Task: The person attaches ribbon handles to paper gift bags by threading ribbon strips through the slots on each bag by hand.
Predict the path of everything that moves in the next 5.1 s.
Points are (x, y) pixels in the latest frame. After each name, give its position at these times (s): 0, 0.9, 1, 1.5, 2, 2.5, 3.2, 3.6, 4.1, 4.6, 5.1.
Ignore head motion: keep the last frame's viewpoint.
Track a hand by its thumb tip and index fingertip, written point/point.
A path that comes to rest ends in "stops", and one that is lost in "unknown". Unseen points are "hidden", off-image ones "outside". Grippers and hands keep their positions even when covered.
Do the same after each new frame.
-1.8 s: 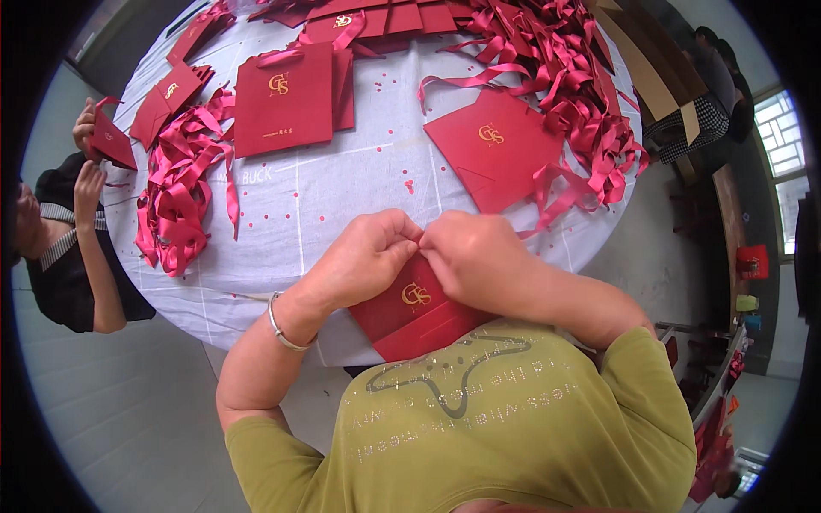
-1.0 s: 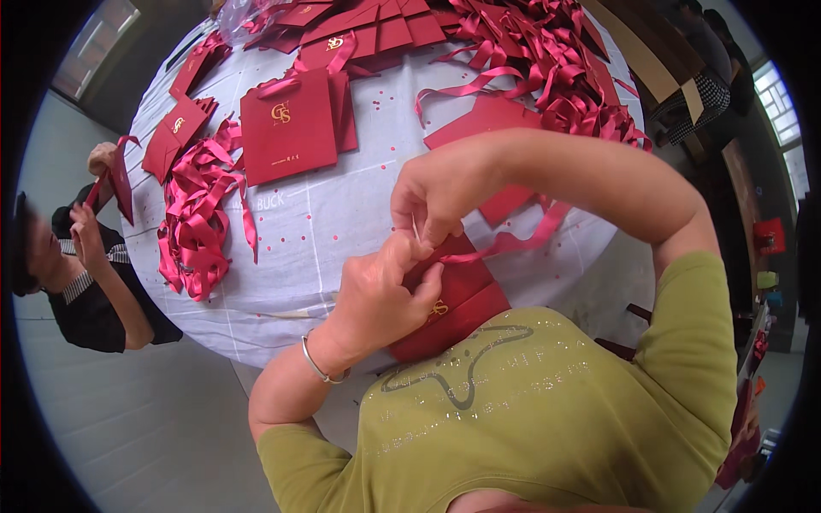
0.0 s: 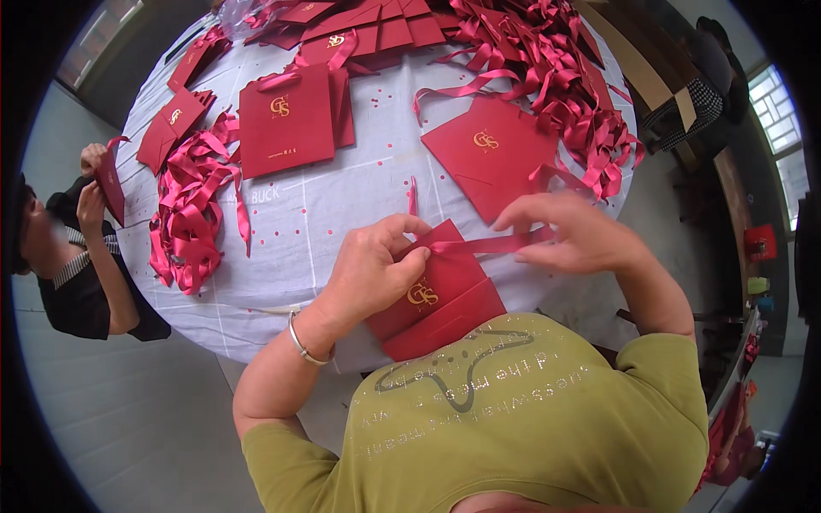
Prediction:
red paper gift bag: (430, 295) (431, 296) (429, 296) (434, 290) (433, 288) (449, 280) (444, 286) (439, 288) (434, 287) (435, 293) (444, 293)
pink satin ribbon: (488, 245) (455, 253) (452, 259) (468, 249) (448, 268) (469, 257) (433, 217) (430, 213) (427, 207) (427, 208) (429, 188)
left hand: (422, 253)/(420, 237) (415, 257)/(400, 232) (417, 257)/(402, 233) (382, 274)/(397, 247) (377, 256)/(383, 239) (388, 261)/(398, 255) (390, 262)/(402, 259) (395, 261)/(402, 265) (399, 259)/(405, 264) (400, 260)/(406, 260) (397, 254)/(400, 256)
right hand: (523, 259)/(505, 228) (427, 206)/(416, 203) (420, 219)/(410, 212) (433, 225)/(426, 221) (425, 228)/(417, 221) (433, 231)/(425, 224) (434, 260)/(432, 249) (434, 254)/(432, 243) (430, 251)/(425, 242) (427, 262)/(422, 256) (411, 252)/(411, 244)

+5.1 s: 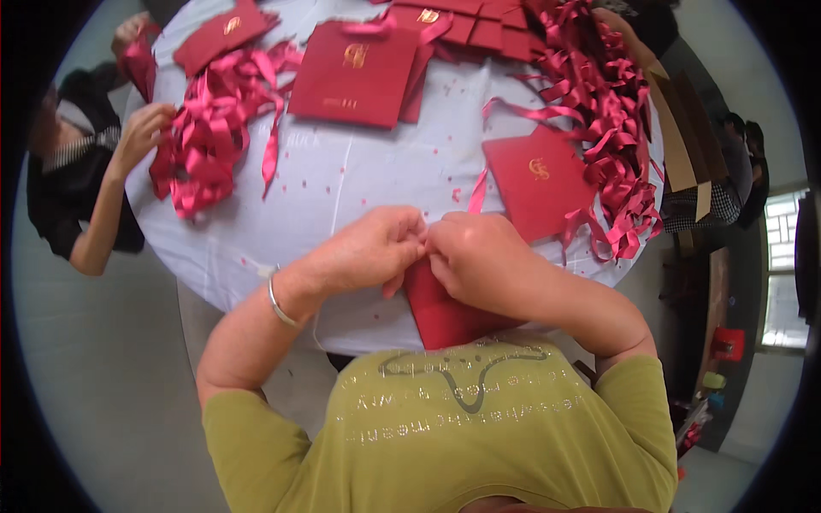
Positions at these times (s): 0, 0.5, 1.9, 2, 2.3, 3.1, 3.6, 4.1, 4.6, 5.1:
red paper gift bag: (455, 305) (461, 300) (458, 291) (458, 290) (463, 292) (462, 299) (463, 295) (463, 294) (446, 259) (437, 187)
pink satin ribbon: (476, 201) (474, 308) (456, 254) (455, 253) (466, 255) (459, 218) (467, 257) (463, 249) (441, 212) (422, 121)
left hand: (422, 254)/(423, 256) (429, 269)/(428, 261) (424, 272)/(416, 254) (424, 274)/(417, 254) (445, 263)/(446, 247) (433, 247)/(443, 241) (445, 250)/(450, 245) (441, 249)/(448, 243) (417, 228)/(416, 212) (407, 188)/(396, 145)
right hand: (438, 256)/(439, 249) (438, 251)/(436, 241) (474, 227)/(500, 234) (470, 228)/(497, 232) (466, 235)/(484, 236) (465, 266)/(470, 250) (480, 220)/(488, 215) (454, 208)/(467, 216) (486, 241)/(488, 228) (494, 268)/(480, 216)

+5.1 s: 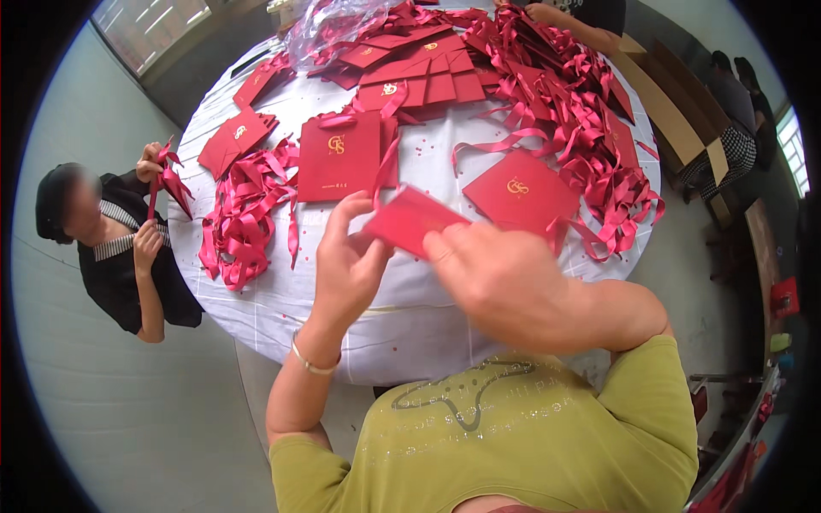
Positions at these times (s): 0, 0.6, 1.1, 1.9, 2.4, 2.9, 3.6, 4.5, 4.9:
red paper gift bag: (421, 226) (390, 279) (390, 279) (390, 279) (390, 279) (390, 279) (408, 292) (423, 311) (424, 310)
pink satin ribbon: (382, 180) (370, 197) stops
pink satin ribbon: (494, 146) (494, 146) (494, 146) (494, 146) (494, 146) (494, 146) (465, 168) (463, 205) (457, 203)
left hand: (386, 232)/(371, 201) (230, 428)/(123, 320) (114, 335)/(48, 277) (142, 407)/(69, 355) (158, 474)/(93, 441) (187, 403)/(157, 379) (389, 265)/(388, 240) (418, 268)/(425, 261) (415, 268)/(428, 264)
right hand: (468, 281)/(440, 240) (615, 343)/outside unknown

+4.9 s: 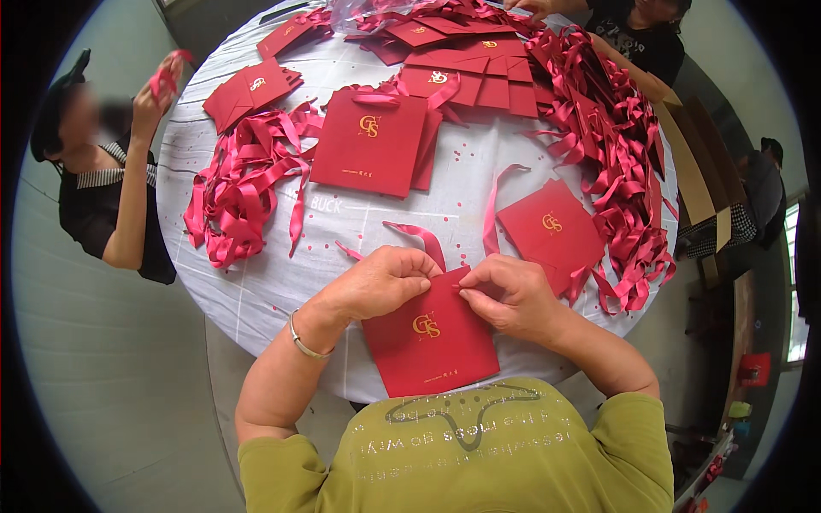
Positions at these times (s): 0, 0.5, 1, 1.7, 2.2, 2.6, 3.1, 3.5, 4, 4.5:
red paper gift bag: (430, 336) (430, 337) (423, 344) (449, 346) (456, 349) (443, 346) stops
pink satin ribbon: (490, 228) (489, 228) (506, 211) (498, 296) (503, 300) (475, 297) (472, 283) (483, 290) (485, 294) (476, 297)
left hand: (427, 286)/(441, 283) (428, 287)/(442, 282) (406, 283)/(415, 279) (450, 303)/(440, 298) (455, 314)/(451, 307) (453, 310)/(441, 296) (449, 307)/(445, 292) stops
right hand: (468, 293)/(469, 285) (457, 296)/(462, 290) (433, 286)/(435, 283) (450, 285)/(444, 270) (455, 305)/(437, 296) (441, 265)/(442, 256) (450, 193)/(455, 187) (442, 210)/(455, 216) (431, 218)/(440, 196) (426, 214)/(441, 214)

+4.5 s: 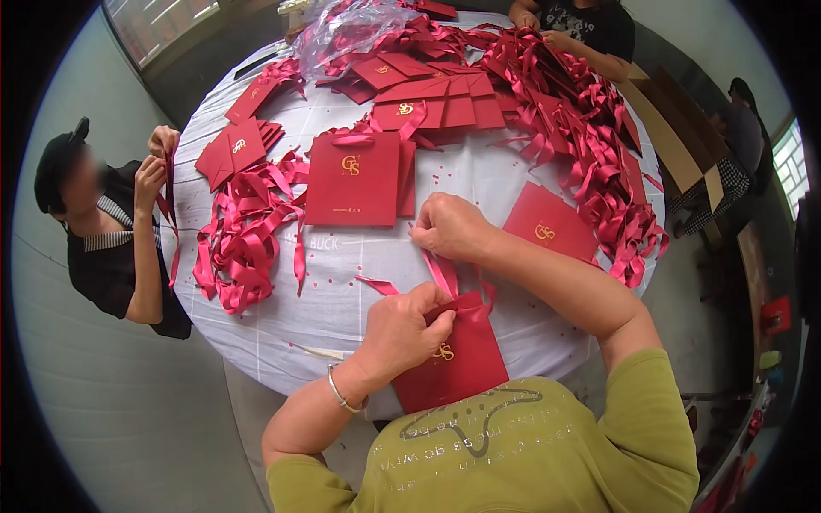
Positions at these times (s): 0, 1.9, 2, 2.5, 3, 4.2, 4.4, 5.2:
red paper gift bag: (449, 355) (446, 356) (448, 352) (447, 354) (461, 348) (460, 354) (463, 351) (470, 354)
pink satin ribbon: (475, 305) (443, 268) (447, 262) (456, 260) (455, 256) (458, 259) (450, 242) (480, 355)
left hand: (448, 314)/(441, 303) (438, 307)/(437, 294) (429, 304)/(432, 283) (403, 327)/(415, 309) (412, 311)/(423, 309) (419, 311)/(423, 314) (423, 322)/(428, 316) (429, 344)/(441, 333)
right hand: (417, 238)/(431, 235) (469, 317)/(462, 304) (454, 308)/(451, 296) (459, 309)/(461, 299) (448, 312)/(443, 303) (435, 324)/(443, 316) (433, 303)/(435, 295) (430, 328)/(416, 313)

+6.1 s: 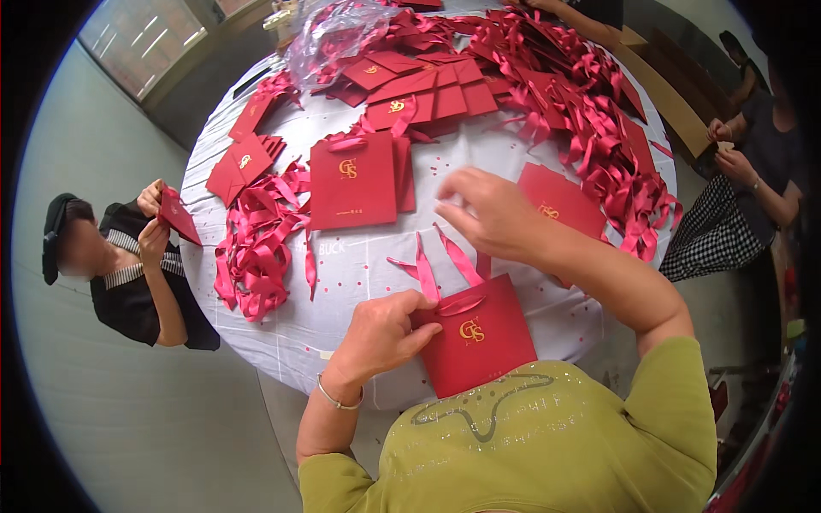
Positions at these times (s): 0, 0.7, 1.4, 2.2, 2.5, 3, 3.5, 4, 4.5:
red paper gift bag: (473, 336) (427, 266) (341, 193) stops
pink satin ribbon: (459, 303) (418, 223) (324, 162) stops
red paper gift bag: (558, 212) (558, 212) (542, 217) (527, 236) (491, 244) (462, 327) (472, 327) (470, 325) (463, 330)
pink satin ribbon: hidden hidden hidden hidden hidden hidden (600, 203) (462, 207) (457, 213)
left hand: (436, 325)/(428, 306) (373, 260)/(358, 241) (441, 218)/(436, 192) (504, 210)/(495, 194) (474, 210)/(477, 190) (449, 288)/(452, 268) (459, 300)/(453, 283) (470, 271)/(467, 251) (459, 261)/(463, 269)
right hand: (446, 211)/(452, 203) (470, 227)/(478, 162) (525, 272)/(540, 199) (493, 304)/(510, 294) (478, 331)/(478, 318) (565, 206)/(566, 199) (585, 179)/(587, 173) (472, 194)/(472, 191) (483, 283)/(468, 268)

